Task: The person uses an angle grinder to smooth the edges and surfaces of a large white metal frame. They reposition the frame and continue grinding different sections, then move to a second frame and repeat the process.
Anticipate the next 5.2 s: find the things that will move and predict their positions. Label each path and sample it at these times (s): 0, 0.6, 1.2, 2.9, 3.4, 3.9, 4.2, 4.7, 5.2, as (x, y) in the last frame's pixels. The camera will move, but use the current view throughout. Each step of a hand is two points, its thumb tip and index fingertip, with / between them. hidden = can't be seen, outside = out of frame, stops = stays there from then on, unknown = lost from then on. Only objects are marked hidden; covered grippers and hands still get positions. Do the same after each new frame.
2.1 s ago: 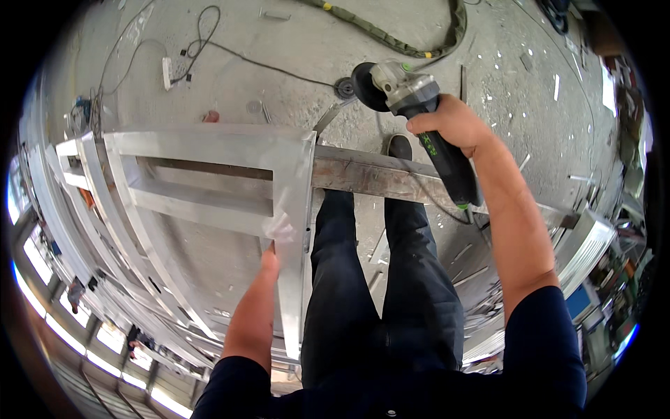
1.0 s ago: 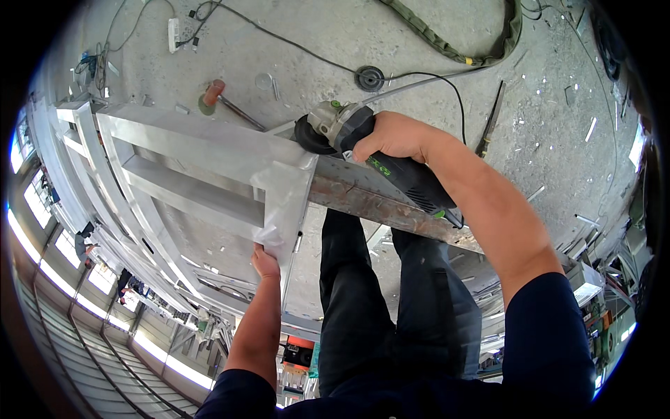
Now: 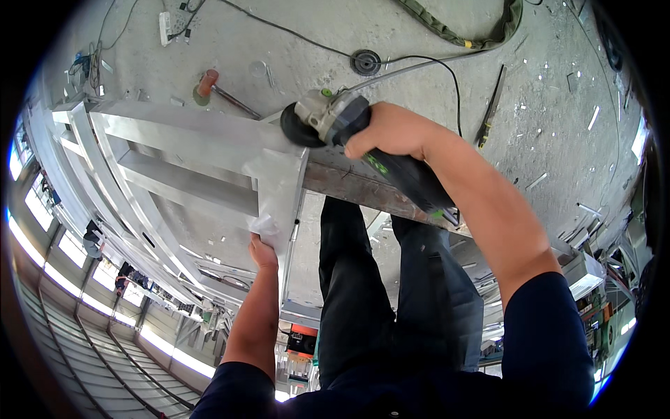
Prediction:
black angle grinder: (366, 147) (378, 180) (340, 193) (316, 230) (335, 219) (364, 220) (362, 212) (358, 217) (347, 216)
large white metal frame: (197, 225) (193, 223) (182, 206) (169, 216) stops
left hand: (250, 231)/(263, 231) (251, 228)/(263, 229) (248, 226)/(255, 223) (241, 245)/(258, 239) (237, 245)/(253, 239) (240, 247)/(256, 242) stops
right hand: (356, 153)/(362, 143) (363, 159)/(363, 166) (329, 185)/(334, 186) (302, 251)/(304, 226) (319, 235)/(321, 218) (352, 237)/(347, 212) (354, 233)/(353, 204) (349, 236)/(345, 210) (332, 231)/(334, 212)

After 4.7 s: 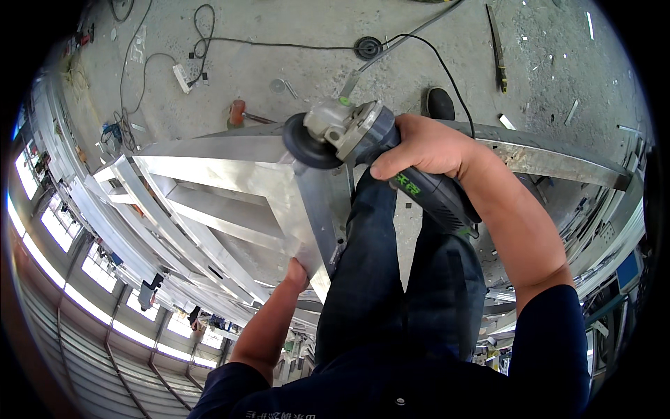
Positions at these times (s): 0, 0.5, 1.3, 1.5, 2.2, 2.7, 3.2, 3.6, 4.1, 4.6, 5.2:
black angle grinder: (385, 154) (381, 166) (340, 189) (340, 186) (419, 157) (539, 197) (558, 295) (499, 395) outside (224, 388) (319, 386)
large white metal frame: (234, 245) (232, 242) (225, 223) (226, 221) (246, 218) (284, 199) stops
black power cord: (445, 67) (445, 67) (445, 67) (445, 67) (445, 67) (445, 67) (445, 67) (445, 67) (397, 185) (363, 252) (406, 150)
left hand: (300, 245)/(317, 239) (298, 243)/(316, 237) (288, 234)/(307, 230) (286, 234)/(304, 229) (304, 213)/(319, 211) (351, 254)/(339, 238) (471, 373)/(484, 368) (417, 399)/(415, 402) outside (228, 396)/(229, 382) (310, 388)/(316, 377)
right hand: (379, 169)/(375, 156) (370, 183)/(370, 169) (327, 199)/(328, 185) (323, 196)/(327, 182) (404, 157)/(407, 150) (553, 170)/(537, 157) (571, 196)/(555, 189) (579, 297)/(555, 273) outside (341, 382)/(320, 343) (375, 164)/(394, 140)

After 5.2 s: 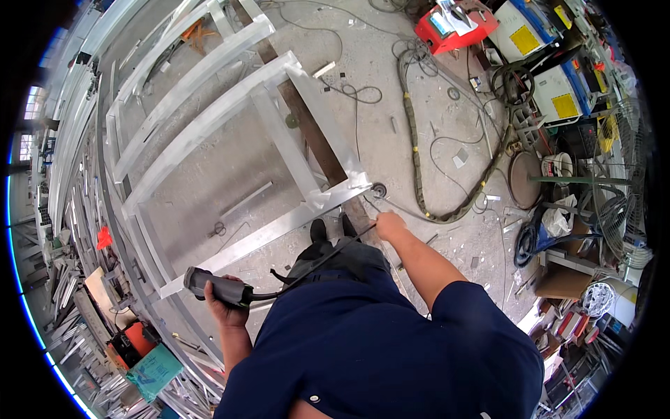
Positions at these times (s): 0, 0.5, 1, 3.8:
black angle grinder: (218, 287) (245, 253) (228, 250) (307, 373)
black power cord: (356, 237) (368, 243) (403, 214) hidden
left hand: (207, 282)/(224, 278) (237, 244)/(252, 246) (220, 244)/(236, 243) (299, 382)/(305, 375)
right hand: (371, 223)/(381, 224) (387, 217)/(387, 219) (448, 177)/(439, 176) unknown

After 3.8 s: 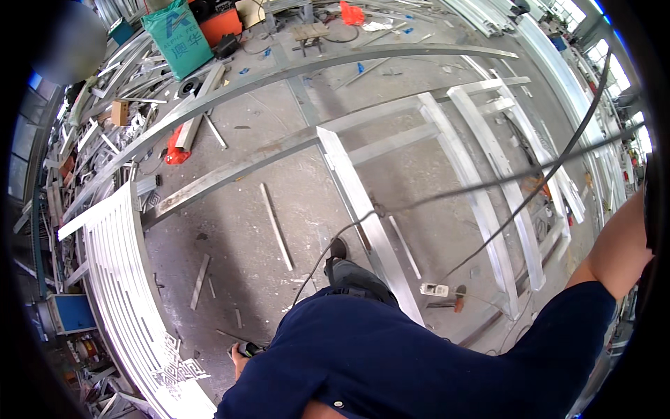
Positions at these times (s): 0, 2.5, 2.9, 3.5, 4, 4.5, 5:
black angle grinder: (247, 349) (201, 134) (198, 136) (201, 132) (227, 98) (290, 120) (362, 197)
black power cord: hidden hidden hidden (334, 291) (315, 195) stops
left hand: (231, 340)/(238, 341) (210, 119)/(210, 128) (206, 124)/(206, 129) (205, 117)/(207, 127) (226, 105)/(227, 112) (246, 140)/(263, 127) (177, 33)/(191, 26)

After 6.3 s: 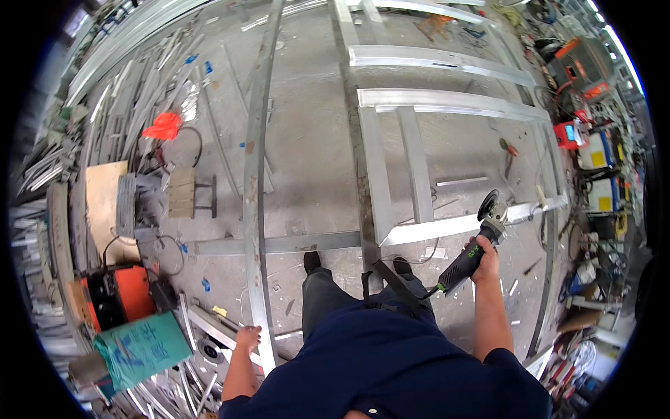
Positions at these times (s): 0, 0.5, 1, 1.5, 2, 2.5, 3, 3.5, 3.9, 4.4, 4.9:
black angle grinder: (473, 251) (458, 271) (440, 281) (449, 261) (442, 276) (411, 296) (367, 302) (332, 295) (330, 319) (333, 303) (334, 302)
large white metal frame: (463, 162) (463, 162) (463, 162) (463, 162) (463, 162) (463, 162) (463, 162) (463, 162) (463, 162) (440, 161) (448, 153)
left hand: (260, 328)/(258, 330) (224, 294)/(224, 296) (273, 251)/(269, 254) (245, 231)/(240, 233) (250, 168)/(244, 166) (301, 91)/(297, 95) (305, 109)/(300, 109) (335, 123)/(342, 114) (361, 164)/(380, 158) (366, 166)/(370, 165) (357, 163)/(363, 163)
right hand: (480, 238)/(476, 238) (466, 259)/(467, 259) (445, 272)/(445, 273) (454, 253)/(452, 255) (450, 273)/(448, 276) (427, 293)/(423, 297) (380, 300)/(378, 302) (345, 296)/(343, 299) (339, 317)/(335, 321) (345, 302)/(344, 306) (355, 300)/(353, 309)

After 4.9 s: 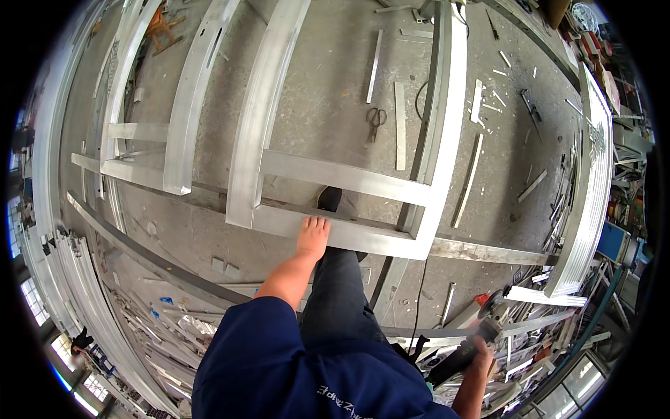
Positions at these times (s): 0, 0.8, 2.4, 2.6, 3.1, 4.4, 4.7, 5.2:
black angle grinder: (468, 351) (476, 329) (476, 328) (474, 330) (458, 332) (449, 272) (450, 267) (430, 236)
large white metal frame: (351, 110) (356, 125) stops
left hand: (322, 231)/(323, 221) (301, 282)/(289, 268) (266, 281)/(263, 280) (272, 281)/(268, 280) (282, 281)/(278, 275) (428, 320)/(430, 284) (426, 311)/(430, 277) (444, 256)/(436, 250)
right hand: (477, 337)/(480, 330) (476, 326)/(478, 321) (472, 332)/(476, 324) (470, 334)/(474, 326) (456, 330)/(460, 324) (453, 264)/(445, 264) (457, 259)/(447, 258) (427, 257)/(436, 248)

